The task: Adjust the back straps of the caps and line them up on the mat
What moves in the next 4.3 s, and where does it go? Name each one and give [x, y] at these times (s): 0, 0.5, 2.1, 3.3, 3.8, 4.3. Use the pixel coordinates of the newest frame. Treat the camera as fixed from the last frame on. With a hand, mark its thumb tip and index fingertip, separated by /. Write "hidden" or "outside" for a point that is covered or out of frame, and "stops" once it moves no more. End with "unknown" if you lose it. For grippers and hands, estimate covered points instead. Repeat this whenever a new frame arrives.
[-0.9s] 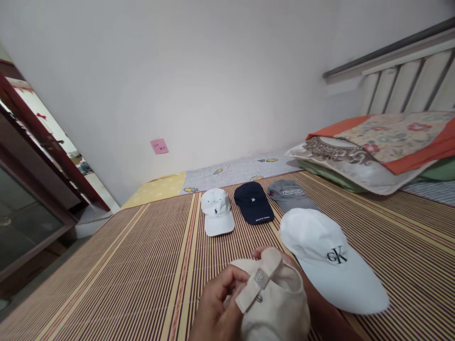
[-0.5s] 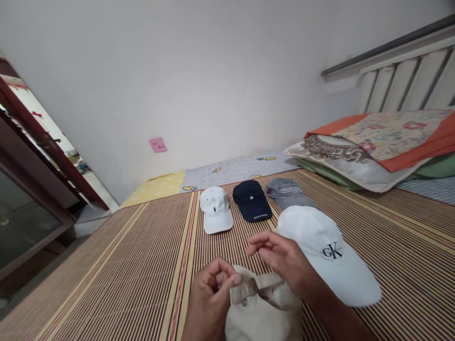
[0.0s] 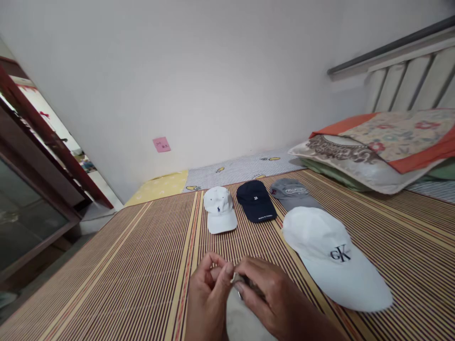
beige baseball cap: [247, 318] [254, 309] [249, 288] [161, 249] [144, 266] [118, 290]
left hand: [233, 260]/[228, 275] [250, 284]/[246, 304] [203, 246]/[215, 240] [160, 264]/[154, 260] unknown
right hand: [237, 283]/[234, 290] [250, 256]/[242, 270] [266, 238]/[261, 239] [302, 213]/[299, 209] [335, 212]/[337, 205] [314, 229]/[314, 226]

